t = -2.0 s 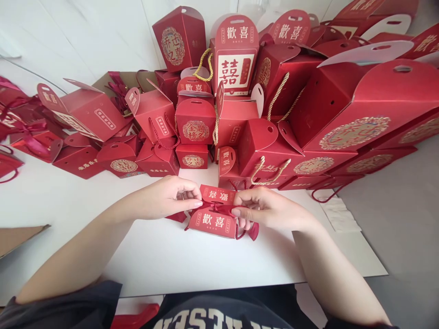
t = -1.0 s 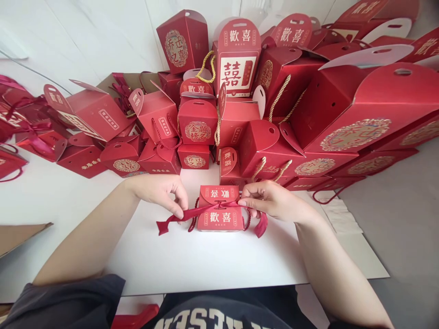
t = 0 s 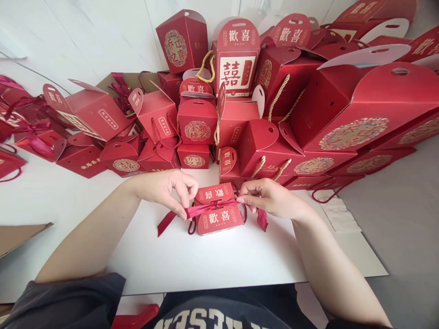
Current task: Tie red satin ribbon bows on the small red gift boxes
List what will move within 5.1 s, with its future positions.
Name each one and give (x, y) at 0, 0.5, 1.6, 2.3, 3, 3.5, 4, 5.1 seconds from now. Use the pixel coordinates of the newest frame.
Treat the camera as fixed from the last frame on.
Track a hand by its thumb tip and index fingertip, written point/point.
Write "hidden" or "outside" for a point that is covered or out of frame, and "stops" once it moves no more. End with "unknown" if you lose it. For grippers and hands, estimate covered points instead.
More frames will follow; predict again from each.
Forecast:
red satin ribbon: (216, 205) (216, 203) (219, 197) (216, 200) (213, 197) (214, 195) (213, 194) (208, 198)
left hand: (185, 221)/(186, 219) (213, 204)/(207, 207) (214, 206)/(216, 199) (213, 206)/(213, 198) (215, 204)/(211, 200) (216, 203)/(210, 194) (214, 201)/(203, 192) (215, 204)/(206, 193)
right hand: (237, 199)/(248, 207) (238, 201)/(247, 209) (235, 193)/(227, 203) (241, 204)/(247, 211) (219, 200)/(207, 197) (217, 193)/(219, 190) (216, 197)/(214, 190) (219, 200)/(212, 205)

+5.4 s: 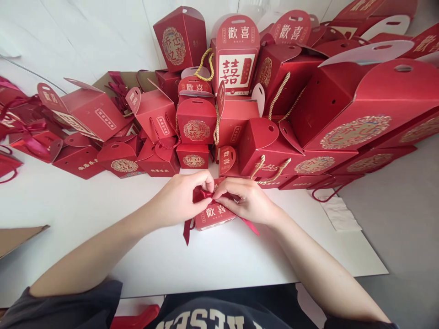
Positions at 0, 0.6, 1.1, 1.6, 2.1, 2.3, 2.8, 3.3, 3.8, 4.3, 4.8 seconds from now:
left hand: (209, 200)/(210, 195) (207, 197)/(214, 202) (208, 198)/(200, 196) (205, 206)/(194, 208) (192, 196)/(182, 199) (202, 195)/(193, 191) (196, 200)/(198, 217) (187, 187)/(201, 195) (198, 186)/(201, 187) (213, 201)/(196, 192) (214, 208)/(197, 197)
right hand: (218, 200)/(215, 203) (218, 199)/(214, 198) (216, 198)/(215, 201) (221, 196)/(226, 202) (233, 201)/(236, 200) (227, 190)/(236, 197) (227, 189)/(229, 190) (226, 208)/(231, 207) (230, 195)/(236, 201) (229, 190)/(238, 209) (231, 190)/(232, 194)

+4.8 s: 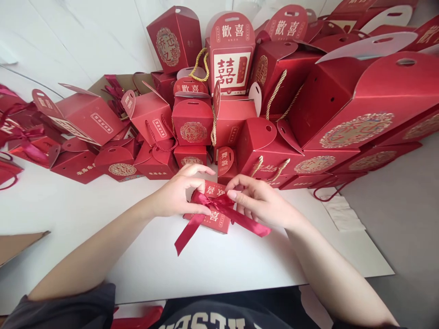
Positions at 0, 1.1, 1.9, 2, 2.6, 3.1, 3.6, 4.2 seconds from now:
small red gift box: (211, 207) (212, 204) (214, 203) (214, 203) (216, 203) stops
red satin ribbon: (212, 204) (210, 197) (217, 198) (217, 198) (213, 195) (214, 196) (213, 197) (214, 200)
left hand: (212, 211)/(196, 201) (200, 187)/(200, 200) (215, 196)/(213, 200) (215, 197)/(211, 200) (212, 185)/(206, 199) (210, 184)/(202, 203) (209, 181)/(206, 198) (217, 211)/(215, 192)
right hand: (229, 193)/(231, 197) (232, 197)/(240, 206) (231, 220)/(246, 234) (232, 223)/(248, 236) (244, 196)/(242, 210) (232, 197)/(236, 207) (233, 217)/(240, 228) (247, 186)/(242, 195)

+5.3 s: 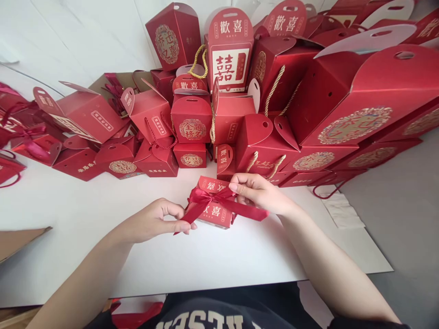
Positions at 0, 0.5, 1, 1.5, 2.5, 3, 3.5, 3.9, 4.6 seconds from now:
left hand: (191, 228)/(189, 235) (185, 237)/(178, 238) (198, 210)/(193, 207) (208, 190)/(192, 202) (213, 193)/(188, 200) (209, 202)/(183, 197) (210, 198)/(184, 198) (209, 197)/(184, 198) (213, 197)/(187, 196)
right hand: (229, 185)/(238, 196) (228, 188)/(237, 199) (232, 185)/(236, 190) (195, 242)/(194, 231) (226, 217)/(238, 204) (238, 206)/(228, 194) (233, 194)/(225, 192) (228, 203)/(233, 189) (223, 201)/(224, 203)

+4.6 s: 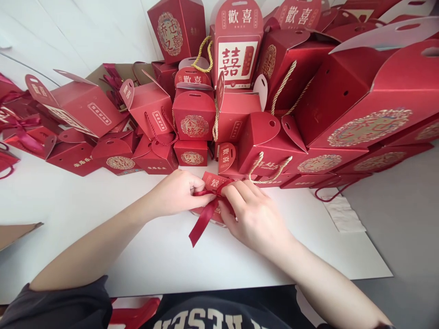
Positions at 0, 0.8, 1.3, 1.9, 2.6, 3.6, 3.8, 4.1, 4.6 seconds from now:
left hand: (214, 197)/(187, 196) (214, 195)/(188, 193) (212, 206)/(213, 197) (213, 207)/(206, 198) (211, 209)/(202, 199) (211, 209)/(204, 198) (210, 209)/(207, 198) (211, 210)/(205, 199) (201, 200)/(183, 198)
right hand: (225, 202)/(225, 203) (231, 204)/(243, 202) (248, 221)/(251, 217) (227, 195)/(239, 204) (231, 197)/(237, 205) (238, 219)/(251, 228) (237, 223)/(249, 232) (247, 205)/(245, 201) (234, 196)/(240, 209)

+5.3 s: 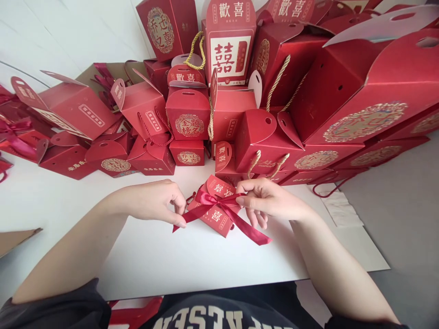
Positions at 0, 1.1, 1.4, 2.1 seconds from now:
left hand: (187, 223)/(173, 230) (204, 194)/(189, 198) (202, 194)/(187, 199) (216, 193)/(187, 198)
right hand: (235, 200)/(246, 207) (234, 196)/(247, 206) (235, 196)/(248, 205) (239, 226)/(251, 234)

